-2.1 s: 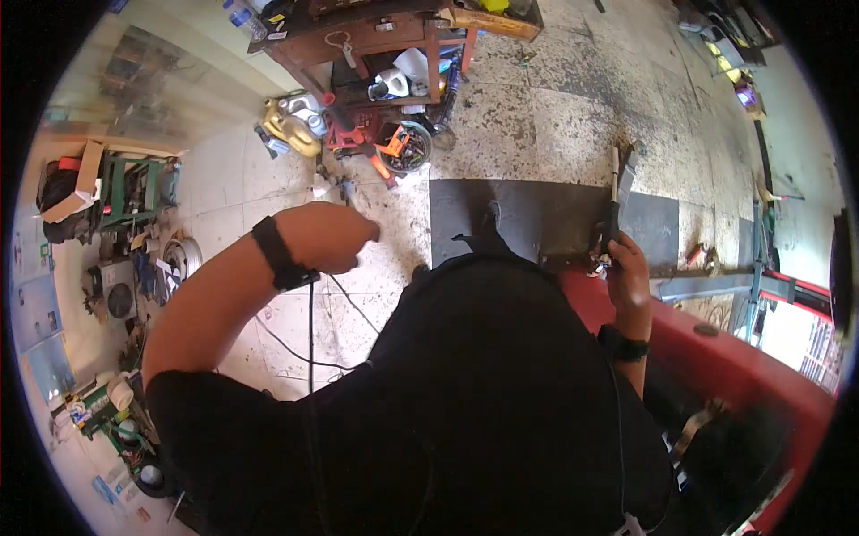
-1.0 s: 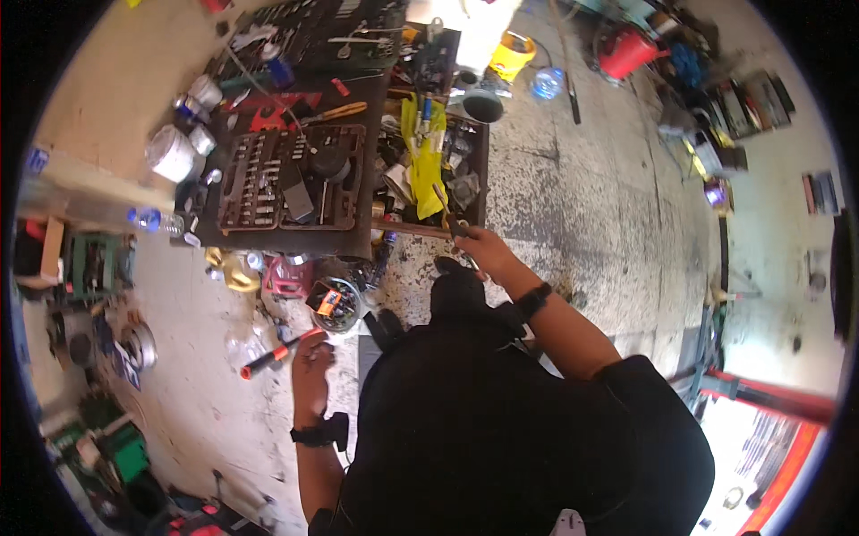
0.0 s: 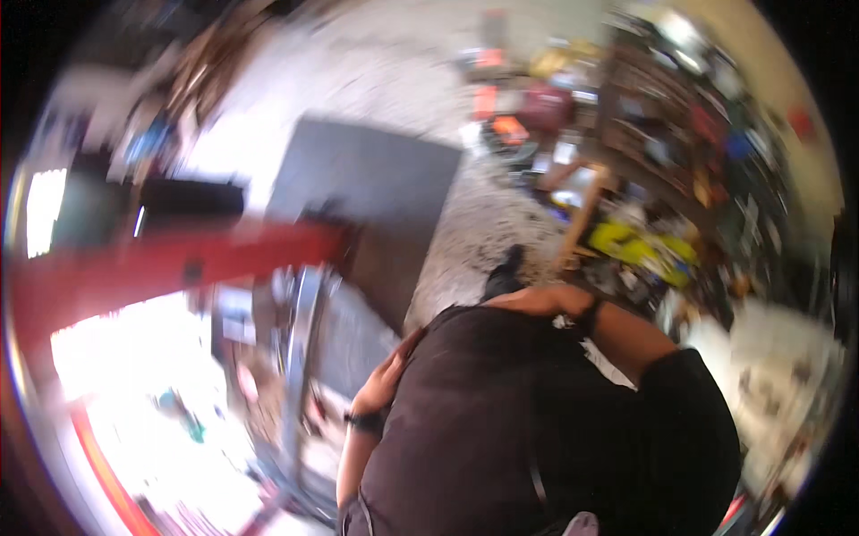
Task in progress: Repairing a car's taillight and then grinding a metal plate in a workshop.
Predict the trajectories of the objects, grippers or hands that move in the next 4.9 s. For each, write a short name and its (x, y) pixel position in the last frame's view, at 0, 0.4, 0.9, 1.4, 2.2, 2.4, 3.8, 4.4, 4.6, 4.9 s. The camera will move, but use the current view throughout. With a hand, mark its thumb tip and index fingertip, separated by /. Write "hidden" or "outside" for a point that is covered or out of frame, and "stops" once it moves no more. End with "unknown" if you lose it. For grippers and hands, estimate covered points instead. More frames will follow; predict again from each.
left hand: (406, 349)/(419, 329) (357, 462)/(347, 456) (321, 523)/(313, 504) (285, 502)/(276, 489) (240, 480)/(228, 458) (229, 475)/(218, 452) (177, 381)/(180, 373) (201, 380)/(205, 378) (223, 394)/(225, 393) (244, 382)/(244, 382)
right hand: (496, 313)/(482, 314) (398, 387)/(398, 377) (327, 441)/(332, 437) (280, 482)/(287, 482) (235, 453)/(239, 452) (226, 449)/(230, 449) (190, 382)/(190, 386) (205, 380)/(206, 382) (221, 365)/(222, 366) (242, 340)/(247, 336)

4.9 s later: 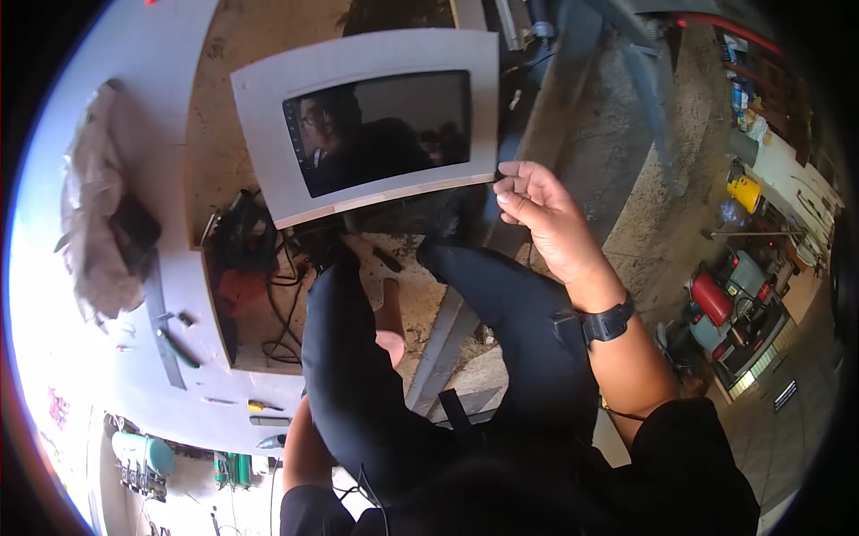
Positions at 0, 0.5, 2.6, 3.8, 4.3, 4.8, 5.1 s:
black touchscreen display unit: (378, 130) (372, 130) (98, 269) (126, 321) stops
pink plastic stool: (387, 342) (405, 318) hidden hidden hidden hidden hidden
left hand: (327, 353)/(323, 351) (278, 272)/(278, 270) (97, 312)/(98, 296) (171, 384)/(159, 376) (418, 494)/(410, 493) (474, 408)/(479, 366) (462, 342)/(493, 280)
right hand: (503, 198)/(499, 172) (447, 123)/(459, 111) (438, 263)/(431, 235) (399, 249)/(395, 219) (578, 381)/(565, 340) (426, 368)/(421, 340) (431, 335)/(423, 327)

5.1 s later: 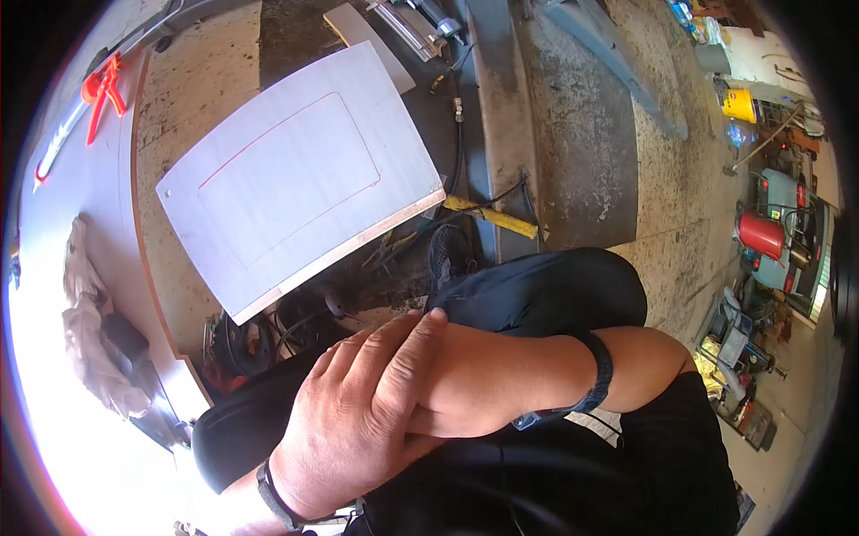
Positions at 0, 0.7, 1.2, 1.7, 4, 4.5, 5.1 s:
left hand: (440, 417)/(444, 320) (411, 376)/(400, 359) (325, 381)/(285, 283) (318, 404)/(264, 276) (543, 491)/(539, 419) (523, 449)/(528, 369) (504, 449)/(523, 388)
right hand: (394, 416)/(387, 407) (360, 263)/(327, 216) (352, 282)/(338, 251) (339, 308)/(325, 280) unknown

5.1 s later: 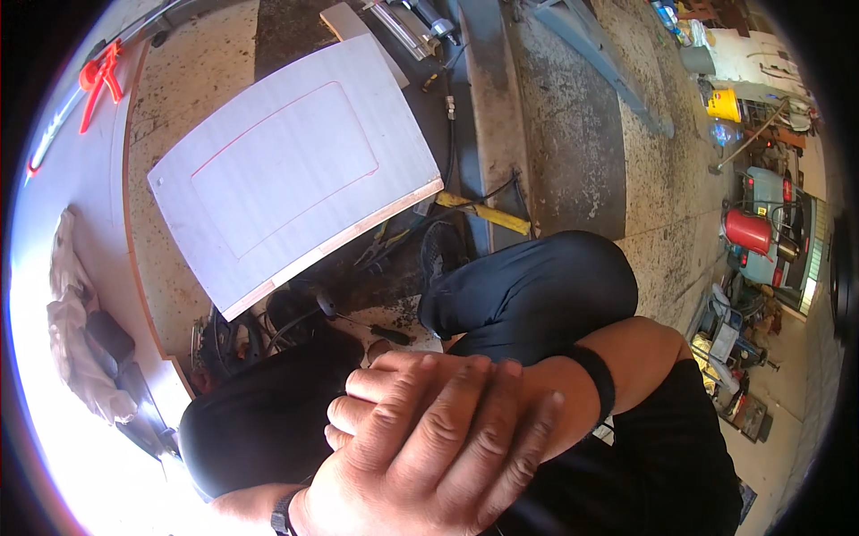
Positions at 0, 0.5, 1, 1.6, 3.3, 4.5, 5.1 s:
red angle grinder: hidden hidden hidden hidden (654, 357) (563, 310) (670, 232)
left hand: (526, 431)/(546, 359) (505, 437)/(531, 382) (490, 431)/(522, 389) (481, 434)/(519, 405) (383, 407)/(377, 364) (376, 326)/(369, 291) (461, 367)/(460, 329)
right hand: (447, 376)/(460, 358) (483, 397)/(503, 394) (464, 390)/(478, 387) (465, 390)/(469, 387) (318, 293)/(304, 269) (572, 302)/(564, 299) (662, 222)/(653, 216)

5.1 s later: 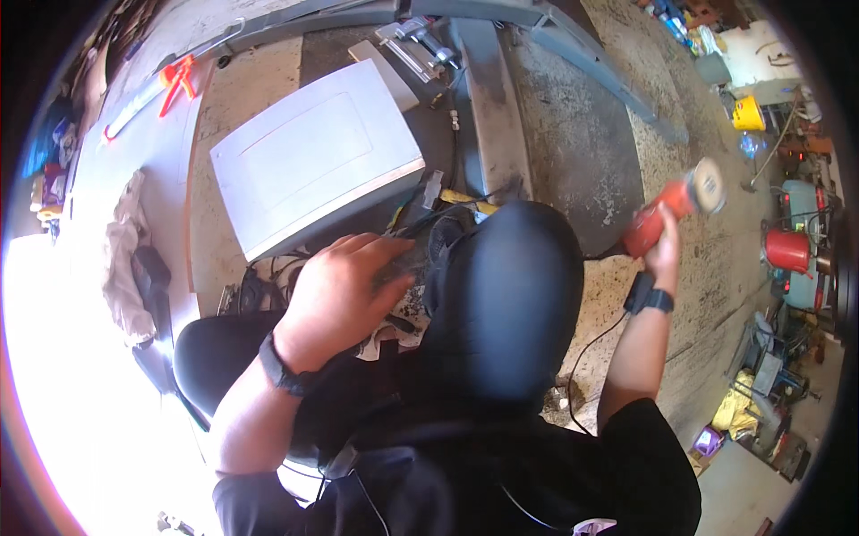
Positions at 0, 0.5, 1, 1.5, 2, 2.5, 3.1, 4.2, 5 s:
red angle grinder: (668, 210) (403, 79) (332, 173) (320, 191) (306, 209) (296, 211) (301, 213) (299, 210) (292, 214)
left hand: (403, 282)/(404, 246) (478, 248)/(391, 138) (387, 275)/(368, 226) (378, 290)/(329, 232) (373, 290)/(325, 244) (368, 268)/(329, 243) (370, 270)/(343, 259) (367, 267)/(341, 255) unknown
right hand: (662, 204)/(655, 202) (440, 58)/(442, 62) (322, 185)/(331, 184) (306, 203)/(316, 200) (295, 218)/(307, 213) (296, 220)/(308, 216) (303, 228)/(314, 222) stops

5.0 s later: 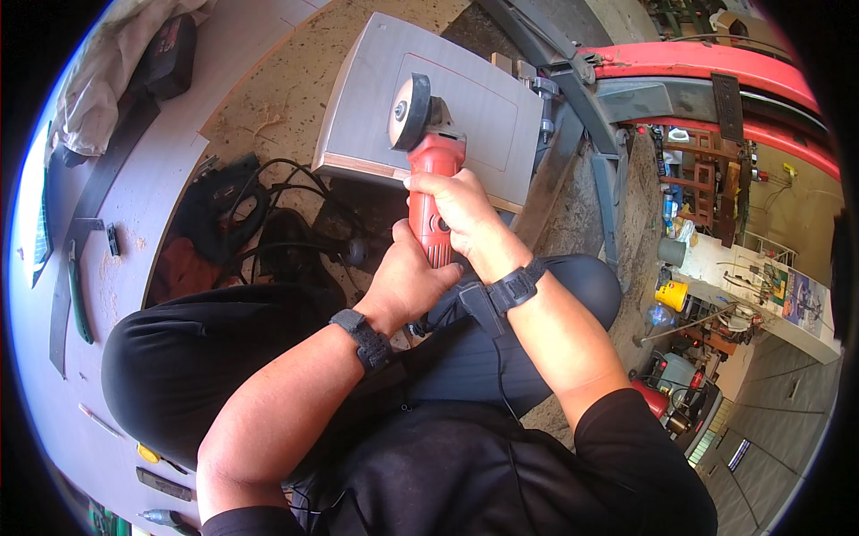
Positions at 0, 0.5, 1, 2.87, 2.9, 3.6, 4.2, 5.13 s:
right hand: (409, 179)/(417, 178) (409, 180)/(416, 178) (409, 181)/(416, 179) (410, 172)/(416, 172) (410, 172)/(416, 171) (409, 171)/(417, 171) (409, 170)/(415, 171) (409, 161)/(416, 163)

